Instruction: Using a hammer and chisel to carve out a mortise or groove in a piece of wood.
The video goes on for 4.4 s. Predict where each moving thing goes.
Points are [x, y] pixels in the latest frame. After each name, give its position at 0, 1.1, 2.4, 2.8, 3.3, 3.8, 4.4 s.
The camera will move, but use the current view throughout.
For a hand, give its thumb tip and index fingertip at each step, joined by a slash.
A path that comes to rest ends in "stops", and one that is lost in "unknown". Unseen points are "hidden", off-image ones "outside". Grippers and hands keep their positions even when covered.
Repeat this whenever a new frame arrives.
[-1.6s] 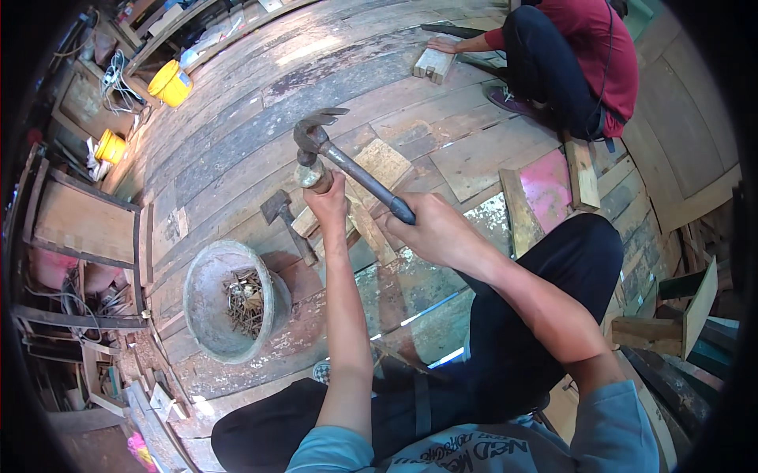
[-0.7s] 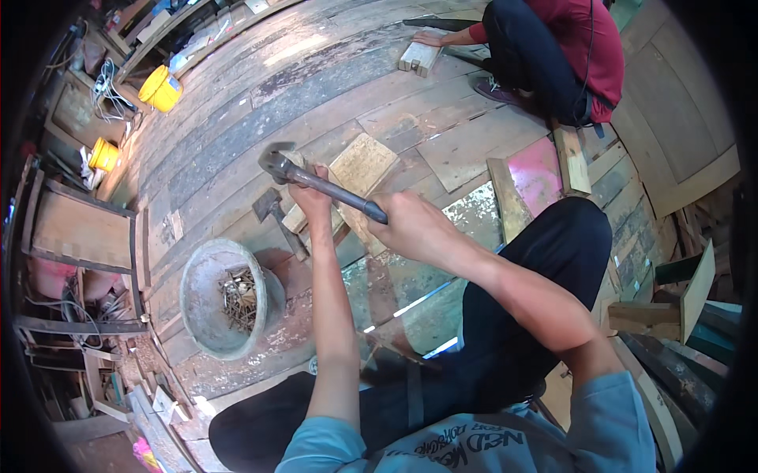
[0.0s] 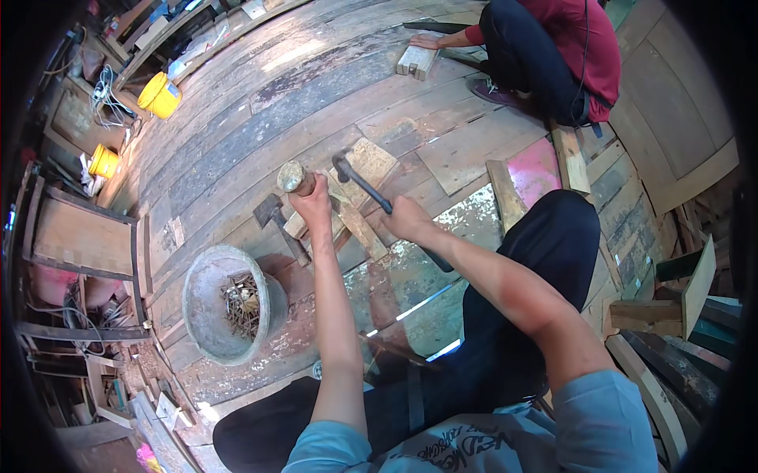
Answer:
left hand: [318, 170]/[316, 175] [300, 172]/[300, 179] [307, 171]/[304, 173] [307, 170]/[305, 175] [310, 169]/[310, 173] [314, 165]/[312, 169] [314, 163]/[311, 169]
right hand: [384, 213]/[392, 212] [386, 231]/[392, 228] [378, 229]/[386, 223] [372, 226]/[383, 224] stops

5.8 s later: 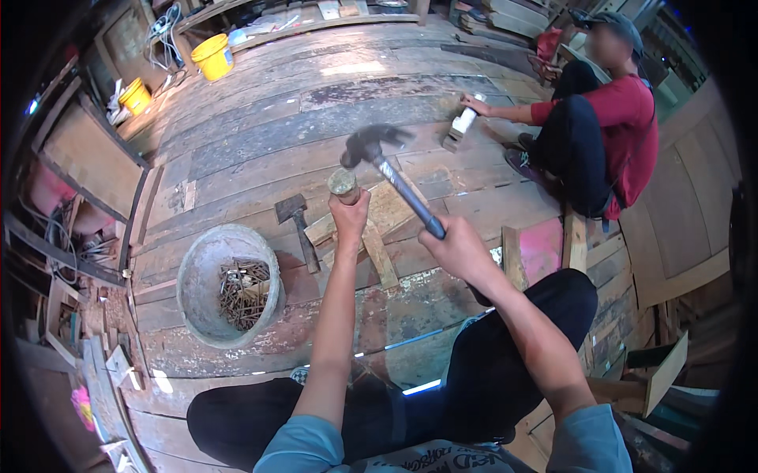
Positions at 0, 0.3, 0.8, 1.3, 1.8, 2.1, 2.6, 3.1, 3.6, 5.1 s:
claw hammer: [420, 210] [430, 194] [414, 217] [422, 178] [409, 207] [408, 221] [406, 219] [402, 219] [398, 213] [434, 193]
wooden-handled chisel: [349, 202] [355, 203] [349, 202] [350, 202] [351, 206] [350, 207] [341, 208] [346, 206] [347, 204] [368, 201]
right hand: [422, 233]/[431, 240] [426, 223]/[435, 232] [417, 234]/[421, 238] [421, 212]/[428, 217] [415, 229]/[417, 230] [414, 237]/[417, 238] [415, 237]/[420, 239] [413, 235]/[414, 238] [407, 232]/[411, 234] [422, 224]/[426, 230]

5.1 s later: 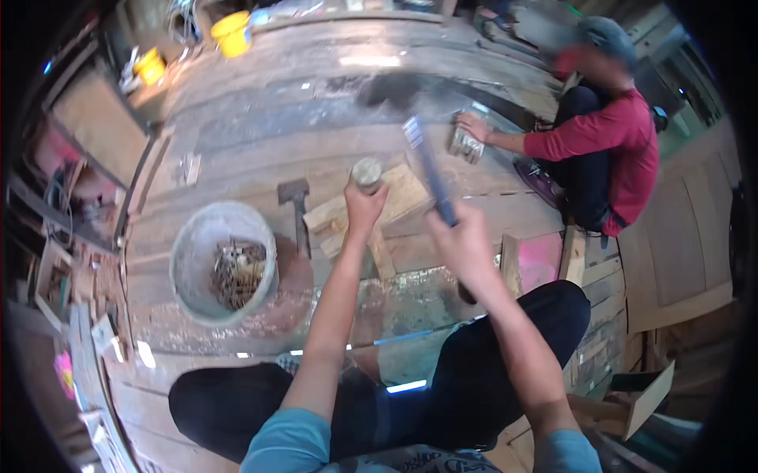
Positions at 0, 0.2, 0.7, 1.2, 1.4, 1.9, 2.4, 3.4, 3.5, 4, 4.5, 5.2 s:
claw hammer: [436, 189] [418, 215] [426, 200] [428, 252] [429, 260] [433, 277] stops
wooden-handled chisel: [367, 193] [359, 191] [348, 189] [313, 198] [315, 202] [304, 208] [290, 220] [324, 198] [324, 195] [319, 193] [317, 194] [315, 202]
narrow wood piece: [377, 236] [377, 236] [377, 236] [377, 236] [377, 236] [377, 236] [354, 237] [358, 216] stops
left hand: [374, 182]/[364, 174] [375, 179]/[364, 172] [363, 175]/[358, 176] [321, 181]/[319, 182] [320, 184]/[316, 185] [300, 192]/[298, 195] [290, 201]/[286, 205] [329, 177]/[326, 185] [329, 174]/[325, 182] [322, 170]/[316, 177] [309, 169]/[307, 175] [303, 177]/[298, 181]
right hand: [420, 220]/[423, 226] [426, 226]/[432, 228] [423, 218]/[431, 223] [417, 258]/[421, 263] [418, 262]/[420, 268] [390, 271]/[403, 250] [364, 268]/[367, 261] [342, 265]/[338, 258] [341, 266]/[340, 256] [337, 260]/[338, 259] stops

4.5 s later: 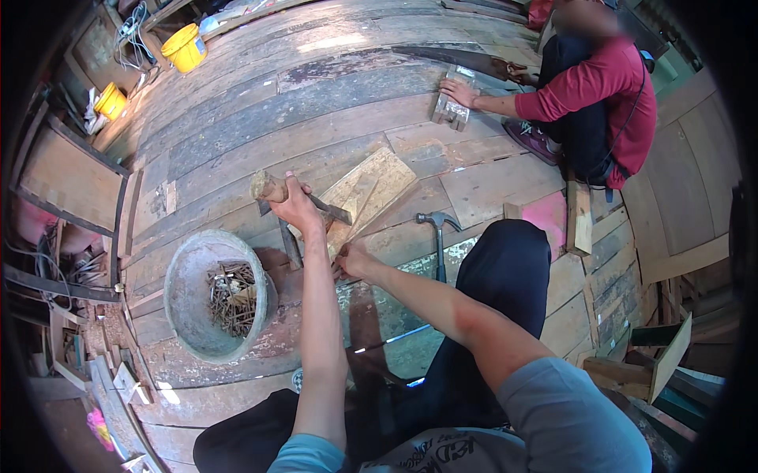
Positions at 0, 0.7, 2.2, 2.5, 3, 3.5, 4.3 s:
claw hammer: [441, 261] [441, 261] [441, 261] [441, 261] [441, 261] [436, 256] [423, 182]
wooden-handled chisel: [301, 200] [301, 208] [306, 210] [306, 209] [308, 204] [315, 199] [335, 189]
narrow wood piece: [351, 213] [350, 212] [354, 211] [354, 212] [328, 259] stops
left hand: [288, 174]/[287, 182] [283, 185]/[278, 190] [291, 188]/[291, 194] [297, 186]/[297, 193] [303, 178]/[302, 187] [319, 171]/[303, 175] [338, 163]/[320, 163]
right hand: [332, 258]/[335, 259] [332, 258]/[335, 260] [333, 257]/[335, 255] [332, 256]/[333, 254] [398, 239]/[414, 229] [429, 248]/[433, 250] [413, 201]/[413, 173]

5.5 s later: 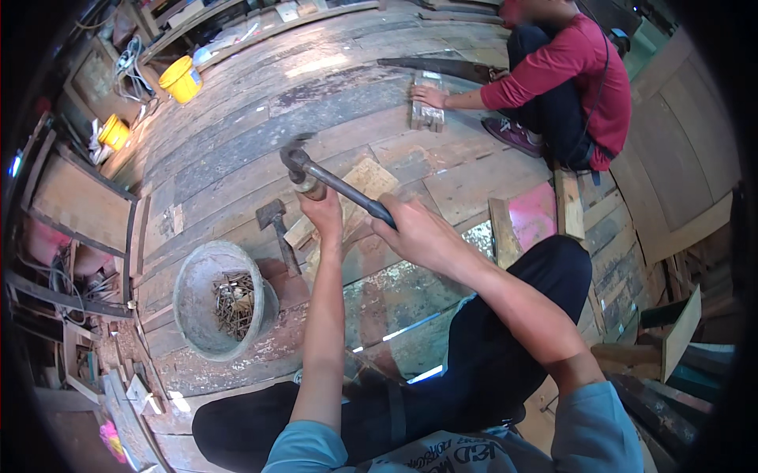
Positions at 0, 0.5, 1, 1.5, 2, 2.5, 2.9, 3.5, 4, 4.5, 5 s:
claw hammer: [371, 206] [380, 211] [376, 213] [362, 205] [376, 149] [392, 170] [420, 187] [436, 244] [431, 249] stops
wooden-handled chisel: [321, 199] [330, 193] [326, 193] [319, 197] [327, 188] [320, 186] [298, 201] [284, 228] [292, 232] [270, 239] [270, 242]
narrow wood piece: [342, 225] [342, 225] [342, 225] [342, 225] [342, 225] [342, 225] [342, 225] [342, 225] [378, 220] [361, 230] [348, 229]
left hand: [325, 178]/[312, 176] [338, 173]/[321, 174] [336, 176]/[319, 179] [333, 175]/[315, 175] [336, 171]/[317, 172] [331, 167]/[312, 166] [302, 177]/[290, 183] [275, 204]/[276, 212] [258, 217]/[269, 223] [254, 223]/[252, 222] [259, 227]/[257, 226]
right hand: [374, 218]/[387, 214] [395, 220]/[403, 208] [393, 218]/[400, 210] [384, 212]/[392, 201] [386, 176]/[394, 166] [390, 196]/[398, 179] [409, 203]/[415, 197] [420, 234]/[434, 224] [392, 193]/[391, 186] [373, 195]/[372, 190] [336, 201]/[338, 190]

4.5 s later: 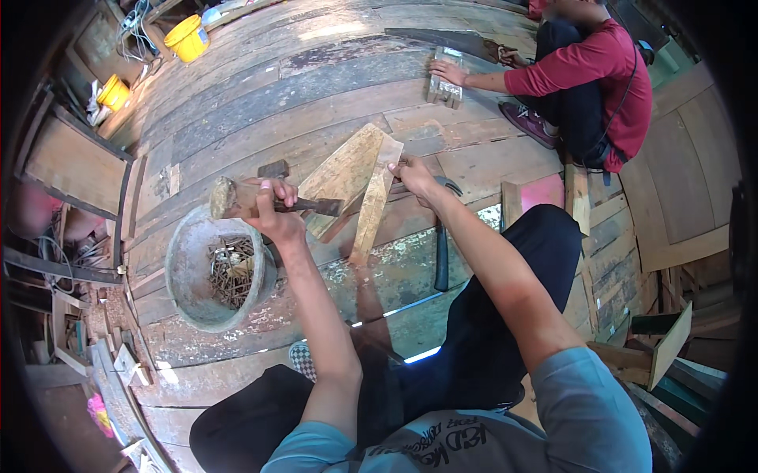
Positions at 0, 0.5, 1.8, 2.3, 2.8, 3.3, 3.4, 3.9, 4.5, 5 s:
wooden-handled chisel: [281, 201] [279, 204] [280, 192] [282, 185] [283, 180] [281, 171] [282, 170] [285, 178] [289, 177] [294, 181]
narrow wood piece: [375, 200] [355, 196] [327, 194] [331, 193] [331, 192] [331, 192] [332, 190] [335, 187] [328, 191] [329, 190]
left hand: [264, 183]/[262, 181] [268, 188]/[266, 187] [279, 169]/[280, 179] [280, 162]/[283, 171] [279, 157]/[280, 167] [276, 144]/[269, 153] [276, 144]/[269, 153] [279, 154]/[276, 163] [281, 153]/[285, 164] [288, 158]/[292, 171]
right hand: [390, 164]/[388, 159] [347, 166]/[350, 156] [330, 239]/[328, 230] [332, 239]/[331, 232] [331, 239]/[331, 230] [331, 239]/[330, 231] [331, 239]/[330, 231] [322, 213]/[326, 204] [314, 214]/[315, 211] [316, 212]/[319, 211]

